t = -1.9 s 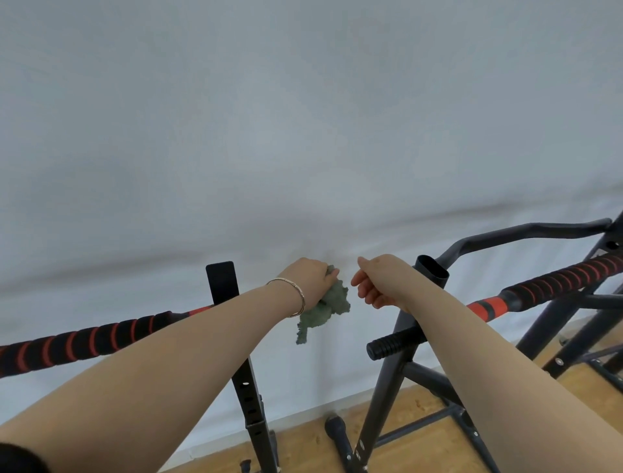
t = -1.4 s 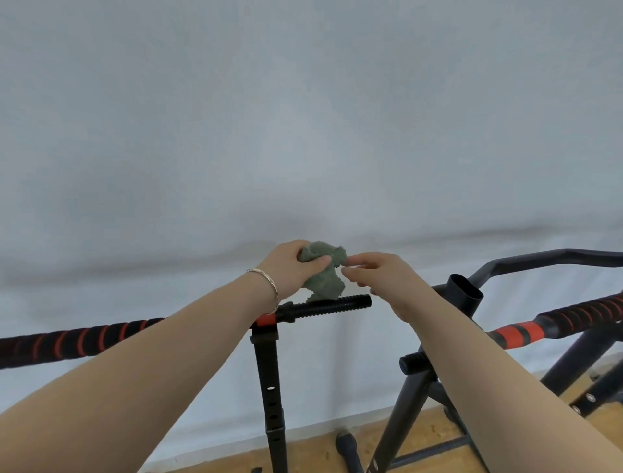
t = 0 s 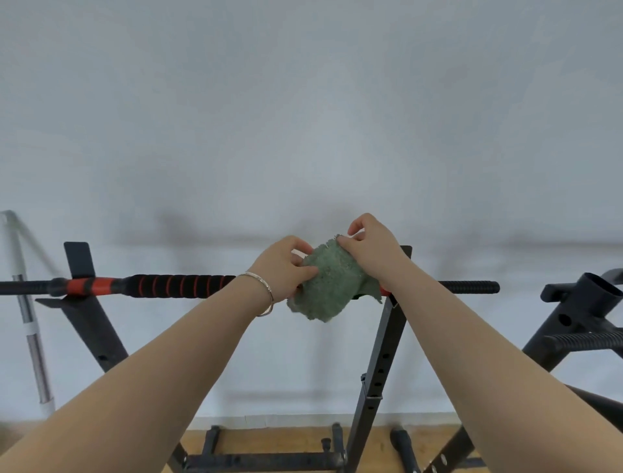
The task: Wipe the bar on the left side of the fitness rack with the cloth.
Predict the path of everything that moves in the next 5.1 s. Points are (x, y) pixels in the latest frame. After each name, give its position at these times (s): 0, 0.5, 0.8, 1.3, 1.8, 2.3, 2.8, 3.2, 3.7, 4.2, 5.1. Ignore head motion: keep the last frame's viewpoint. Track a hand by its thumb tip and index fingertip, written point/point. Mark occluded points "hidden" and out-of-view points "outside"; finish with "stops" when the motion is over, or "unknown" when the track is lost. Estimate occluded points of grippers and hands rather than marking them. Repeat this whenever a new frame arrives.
green cloth: (331, 281) (305, 289) (301, 280) (292, 276) (316, 277) (289, 300) (302, 300) (295, 300) (302, 289) (219, 263) (220, 274)
black and red padded barbell bar: (238, 287) (238, 287) (238, 287) (238, 287) (238, 287) (248, 287) (240, 288) (254, 288) (265, 288) (238, 286) (228, 284)
left hand: (315, 268)/(312, 253) (295, 253)/(303, 253) (282, 242)/(299, 243) (251, 251)/(260, 253) (269, 293)/(292, 285) (246, 277)/(240, 279) (232, 295)/(241, 287) (227, 281)/(234, 274) (222, 262)/(229, 262) (180, 257)/(173, 272) (173, 269)/(170, 280)
right hand: (338, 233)/(347, 232) (324, 297)/(318, 262) (319, 304)/(327, 305) (318, 298)/(310, 280) (345, 254)/(336, 241) (271, 284)/(302, 283) (285, 266)/(297, 280) (309, 281)/(309, 283) (289, 251)/(304, 268) (228, 266)/(226, 268) (220, 265)/(236, 283)

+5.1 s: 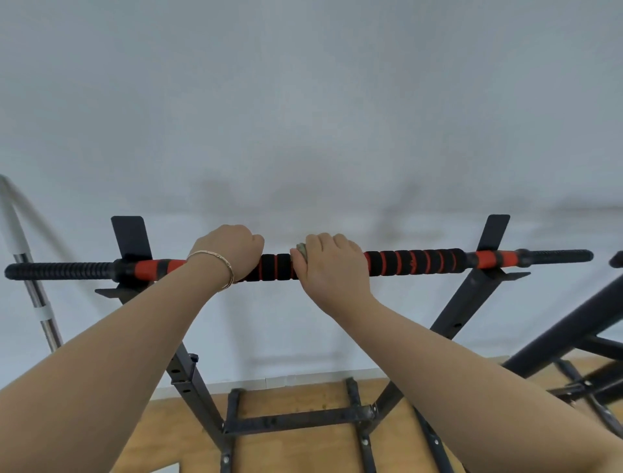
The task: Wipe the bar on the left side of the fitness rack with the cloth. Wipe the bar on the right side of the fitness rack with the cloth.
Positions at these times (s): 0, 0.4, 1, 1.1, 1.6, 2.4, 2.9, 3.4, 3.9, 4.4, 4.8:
green cloth: (302, 251) (317, 273) (368, 265) (366, 264) (379, 261) (414, 233) (523, 273) outside hidden hidden hidden
black and red padded barbell bar: (333, 264) (349, 267) (364, 265) (364, 263) (367, 267) outside stops
left hand: (238, 245)/(238, 258) (227, 259)/(241, 256) (313, 254)/(321, 257) (313, 256)/(321, 258) (313, 261)/(322, 266) (407, 229)/(397, 222) (495, 251)/(498, 247) outside unknown
right hand: (305, 240)/(318, 259) (314, 224)/(311, 236) (359, 258)/(378, 256) (363, 252)/(385, 263) (366, 238)/(381, 250) (435, 232)/(407, 227) (553, 286)/(547, 251) outside unknown

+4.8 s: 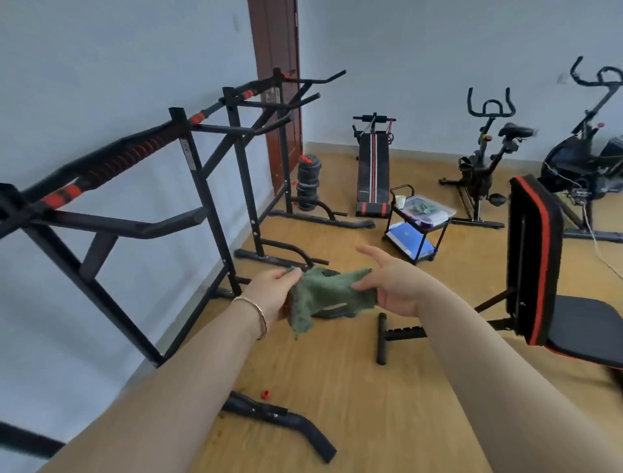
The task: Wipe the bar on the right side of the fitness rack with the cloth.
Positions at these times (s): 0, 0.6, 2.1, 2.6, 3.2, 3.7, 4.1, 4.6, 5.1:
green cloth: (326, 295) (292, 211) (65, 164) outside outside outside (10, 255) (8, 247) (42, 231)
left hand: (302, 271)/(307, 277) (261, 199)/(261, 190) (12, 175)/(12, 177) (16, 262)/(18, 267) (7, 255)/outside (28, 237)/outside (22, 241)/outside outside (29, 203)/(10, 234)
right hand: (353, 292)/(349, 249) (311, 190)/(304, 186) (66, 130)/(58, 134) outside outside (37, 199)/(47, 202) (43, 200)/(57, 198) (41, 195)/(28, 208) (51, 195)/(60, 201)

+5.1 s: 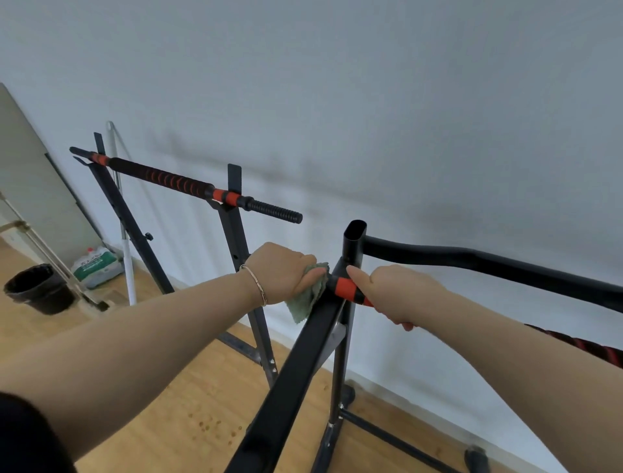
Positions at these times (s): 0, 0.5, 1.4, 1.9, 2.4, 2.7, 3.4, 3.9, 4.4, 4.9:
green cloth: (307, 293) (325, 283) (353, 291) (345, 290) (345, 294) (364, 304) (403, 306) (393, 316) (396, 329) (410, 325)
black and red padded barbell bar: (550, 340) (571, 345) (604, 362) (591, 360) (597, 362) (621, 364) outside outside (611, 373) (612, 365)
left hand: (325, 269)/(301, 270) (339, 257)/(323, 257) (377, 277)/(381, 267) (350, 276)/(352, 269) (338, 265)/(343, 264) (379, 321)/(371, 281) (405, 312)/(397, 298) (433, 325)/(405, 317) (437, 341)/(410, 339) (443, 330)/(415, 322)
right hand: (359, 277)/(369, 285) (381, 269)/(405, 311) (416, 286)/(430, 326) (366, 308)/(375, 291) (377, 301)/(384, 303) (426, 285)/(438, 300) (440, 285)/(467, 331) (455, 294)/(474, 312) (479, 310)/(507, 344) (478, 296)/(515, 343)

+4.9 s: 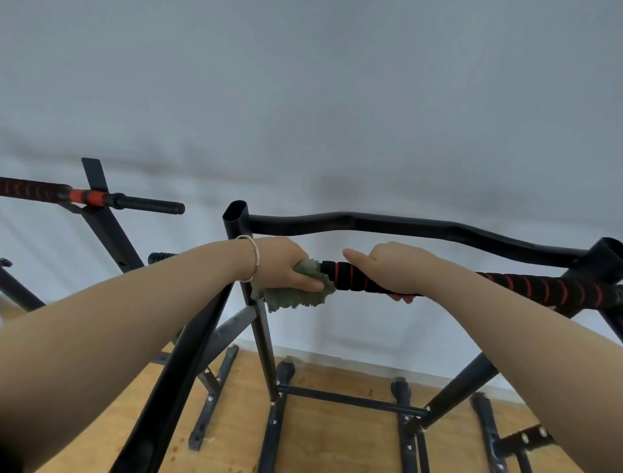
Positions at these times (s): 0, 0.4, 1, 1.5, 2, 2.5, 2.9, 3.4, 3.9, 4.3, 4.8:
green cloth: (296, 290) (311, 260) (344, 263) (331, 270) (330, 275) (338, 273) (346, 275) (351, 271) (338, 285) (348, 284) (354, 297)
black and red padded barbell bar: (453, 283) (447, 280) (457, 276) (448, 275) (454, 277) (449, 279) (442, 276) (439, 275) (449, 280) (444, 285) (446, 293)
left hand: (323, 287)/(300, 286) (327, 242)/(300, 261) (367, 281)/(346, 255) (352, 233)/(343, 217) (352, 292)/(338, 288) (356, 288)/(337, 282) (348, 273)/(338, 256) (360, 282)/(345, 261) (362, 295)/(354, 292) (356, 292)/(344, 288) (369, 299)/(350, 290)
right hand: (346, 250)/(380, 283) (360, 246)/(377, 268) (375, 249)/(388, 278) (375, 250)/(389, 280) (393, 278)/(394, 267) (382, 247)/(402, 283) (389, 253)/(402, 280) (388, 255)/(401, 281) (389, 255)/(409, 277) (389, 253)/(405, 271) (387, 262)/(423, 303)

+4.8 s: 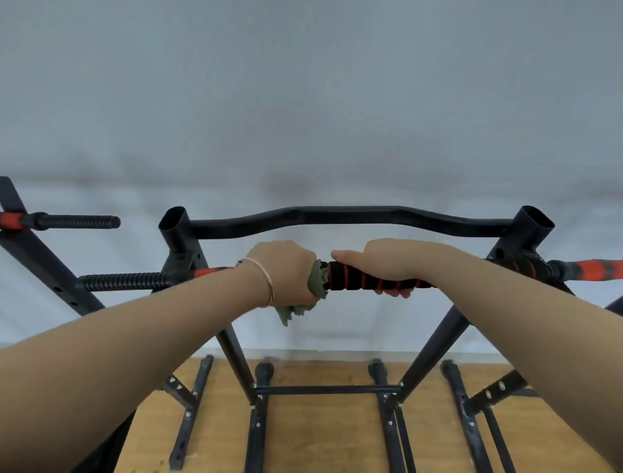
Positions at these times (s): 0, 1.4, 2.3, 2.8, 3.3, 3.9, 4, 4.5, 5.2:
green cloth: (309, 291) (290, 288) (334, 293) (317, 297) (306, 302) (331, 300) (313, 296) (330, 294) (338, 292)
black and red padded barbell bar: (391, 275) (410, 281) (410, 281) (390, 271) (389, 275) (396, 275) stops
left hand: (320, 290)/(302, 285) (287, 267)/(294, 247) (266, 246)/(267, 241) (250, 274)/(268, 241) (263, 280)/(269, 273) (265, 278)/(268, 279) (258, 274)/(263, 275) (266, 269)/(268, 268) (273, 268)/(276, 263)
right hand: (333, 252)/(373, 287) (331, 281)/(332, 283) (369, 232)/(365, 221) (302, 268)/(311, 263) (315, 263)/(329, 282) (314, 252)/(328, 270) (328, 280)/(335, 281) (317, 247)/(328, 264) (325, 244)/(336, 263)

